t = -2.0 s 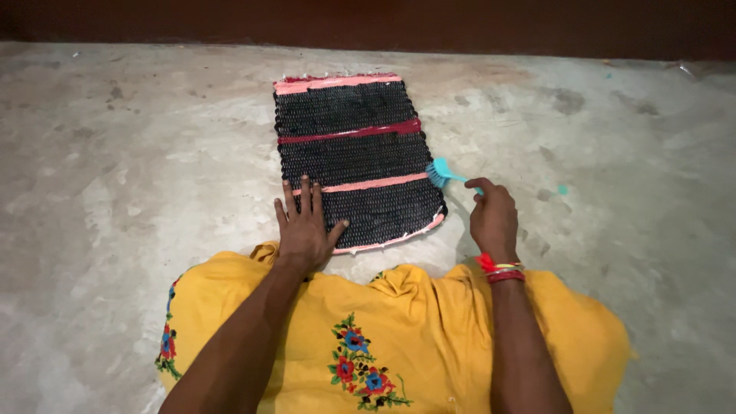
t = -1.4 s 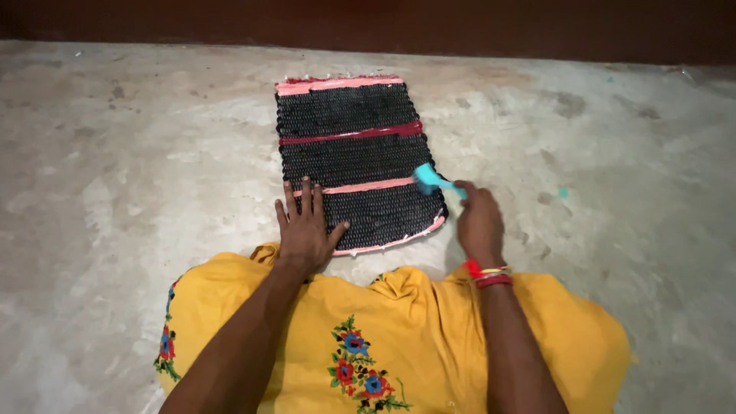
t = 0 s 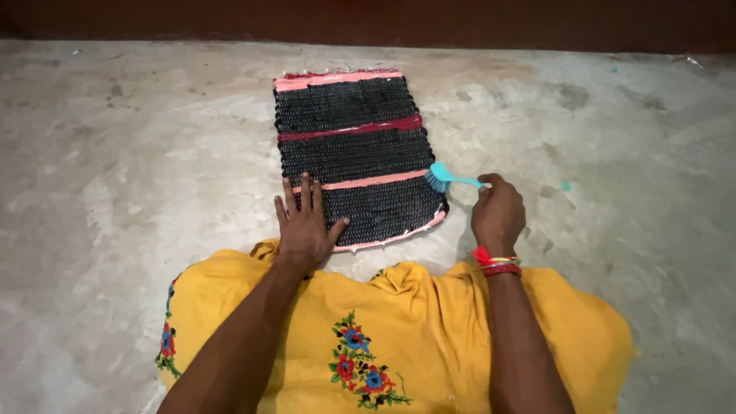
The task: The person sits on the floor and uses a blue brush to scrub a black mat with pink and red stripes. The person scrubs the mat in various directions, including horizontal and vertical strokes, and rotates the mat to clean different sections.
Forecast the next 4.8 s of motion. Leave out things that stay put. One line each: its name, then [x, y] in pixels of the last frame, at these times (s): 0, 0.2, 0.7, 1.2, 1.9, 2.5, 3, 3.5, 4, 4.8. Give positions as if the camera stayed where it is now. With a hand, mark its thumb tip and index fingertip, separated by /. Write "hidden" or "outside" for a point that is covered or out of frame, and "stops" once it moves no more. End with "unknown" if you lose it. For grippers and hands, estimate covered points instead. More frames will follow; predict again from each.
turquoise scrub brush: [450, 178] [425, 175] [445, 172] [442, 180] [451, 177] [456, 182] [424, 197] [410, 200] [397, 203] [436, 187]
right hand: [479, 190]/[477, 180] [452, 190]/[449, 180] [476, 186]/[475, 179] [475, 189]/[474, 182] [470, 185]/[475, 179] [479, 188]/[482, 182] [449, 194]/[453, 190] [431, 201]/[435, 194] [420, 205]/[423, 196] [462, 191]/[466, 187]

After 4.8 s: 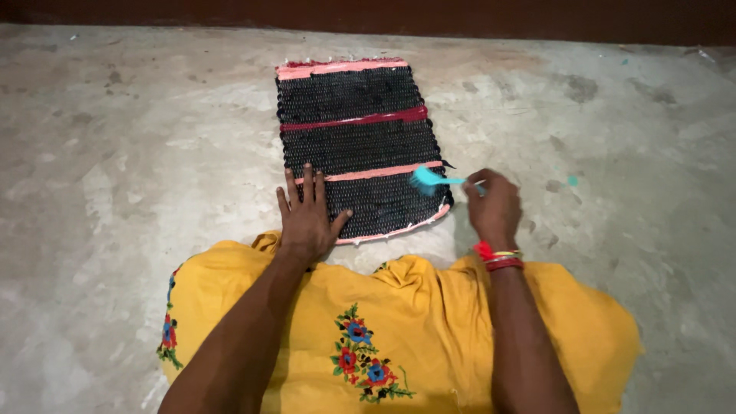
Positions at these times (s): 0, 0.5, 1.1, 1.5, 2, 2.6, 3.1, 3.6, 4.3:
turquoise scrub brush: [440, 181] [405, 178] [404, 178] [414, 169] [456, 165] [472, 168] [434, 185] [406, 198] [445, 183]
right hand: [467, 185]/[471, 181] [436, 191]/[432, 174] [434, 186]/[431, 177] [442, 183]/[441, 173] [481, 178]/[481, 169] [499, 180]/[501, 174] [456, 185]/[461, 183] [426, 198]/[434, 198] [463, 183]/[471, 180]

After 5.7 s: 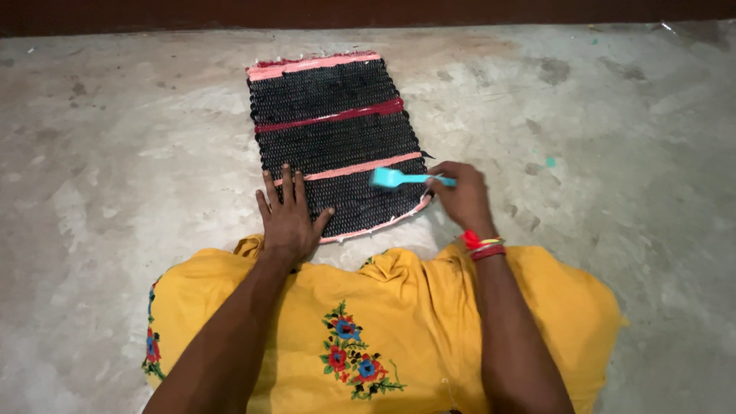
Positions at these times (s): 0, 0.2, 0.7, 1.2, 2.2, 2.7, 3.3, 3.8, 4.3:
turquoise scrub brush: [405, 178] [386, 192] [389, 191] [383, 209] [383, 203] [407, 180] [382, 185] [400, 167] [424, 159]
right hand: [428, 179]/[430, 170] [410, 193]/[411, 188] [412, 191]/[413, 187] [403, 206]/[407, 197] [403, 198]/[406, 192] [428, 179]/[435, 173] [410, 193]/[404, 179] [430, 177]/[423, 164] [453, 174]/[445, 159]

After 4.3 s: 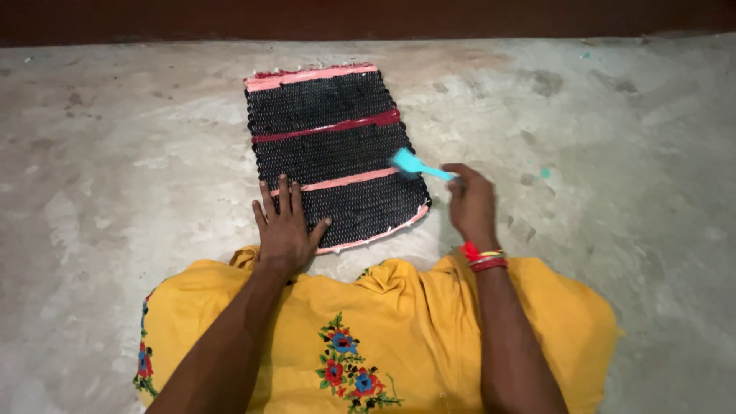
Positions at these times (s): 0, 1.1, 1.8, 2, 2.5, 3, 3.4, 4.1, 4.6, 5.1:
turquoise scrub brush: [421, 168] [422, 168] [424, 158] [384, 158] [403, 153] [415, 148] [410, 160] [424, 163] [404, 190] [383, 210]
right hand: [449, 183]/[442, 168] [442, 183]/[439, 168] [451, 189]/[438, 164] [412, 195]/[396, 168] [426, 197]/[410, 163] [432, 190]/[422, 156] [436, 190]/[421, 162] [453, 190]/[440, 165] [441, 189]/[430, 180] [407, 205]/[409, 202]

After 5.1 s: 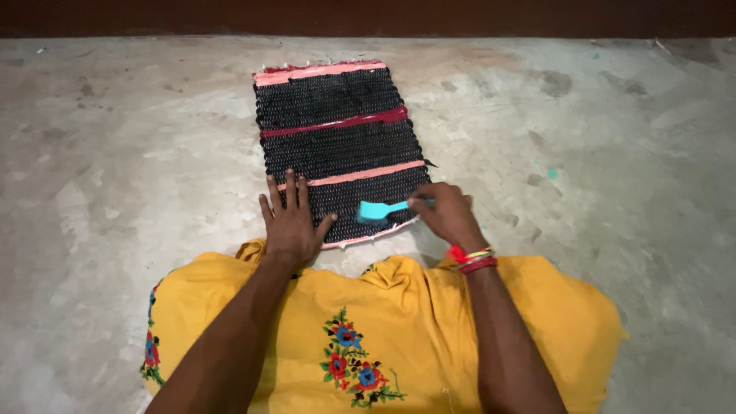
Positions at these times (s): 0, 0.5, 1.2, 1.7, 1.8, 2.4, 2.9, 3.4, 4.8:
turquoise scrub brush: [389, 208] [385, 216] [380, 204] [406, 189] [409, 186] [376, 178] [386, 166] [430, 154] [393, 147]
right hand: [413, 203]/[415, 201] [408, 206]/[410, 204] [410, 205]/[407, 195] [433, 192]/[430, 183] [437, 188]/[437, 180] [420, 200]/[398, 179] [423, 197]/[399, 167] [453, 182]/[439, 158] [427, 191]/[402, 171]

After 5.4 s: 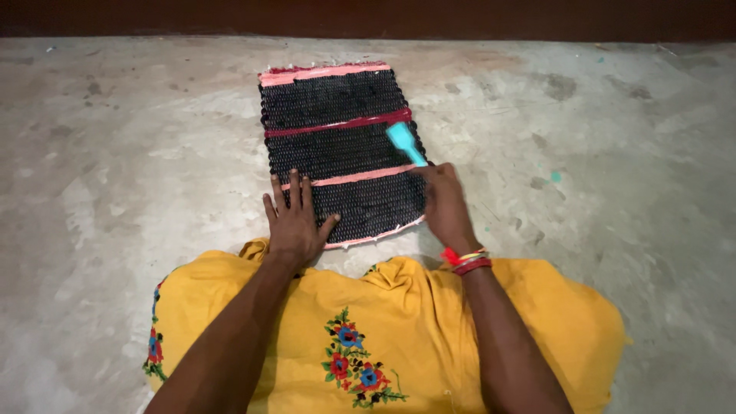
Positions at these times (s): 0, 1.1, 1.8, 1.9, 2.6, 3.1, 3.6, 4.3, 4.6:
turquoise scrub brush: [408, 145] [438, 160] [407, 149] [411, 163] [414, 168] [400, 173] [382, 171] [385, 165] [434, 148]
right hand: [433, 191]/[411, 169] [464, 183]/[455, 174] [418, 181]/[407, 170] [416, 185]/[412, 175] [419, 194]/[424, 166] [427, 190]/[420, 170] [410, 193]/[397, 172] [421, 199]/[399, 168] [453, 185]/[441, 156]

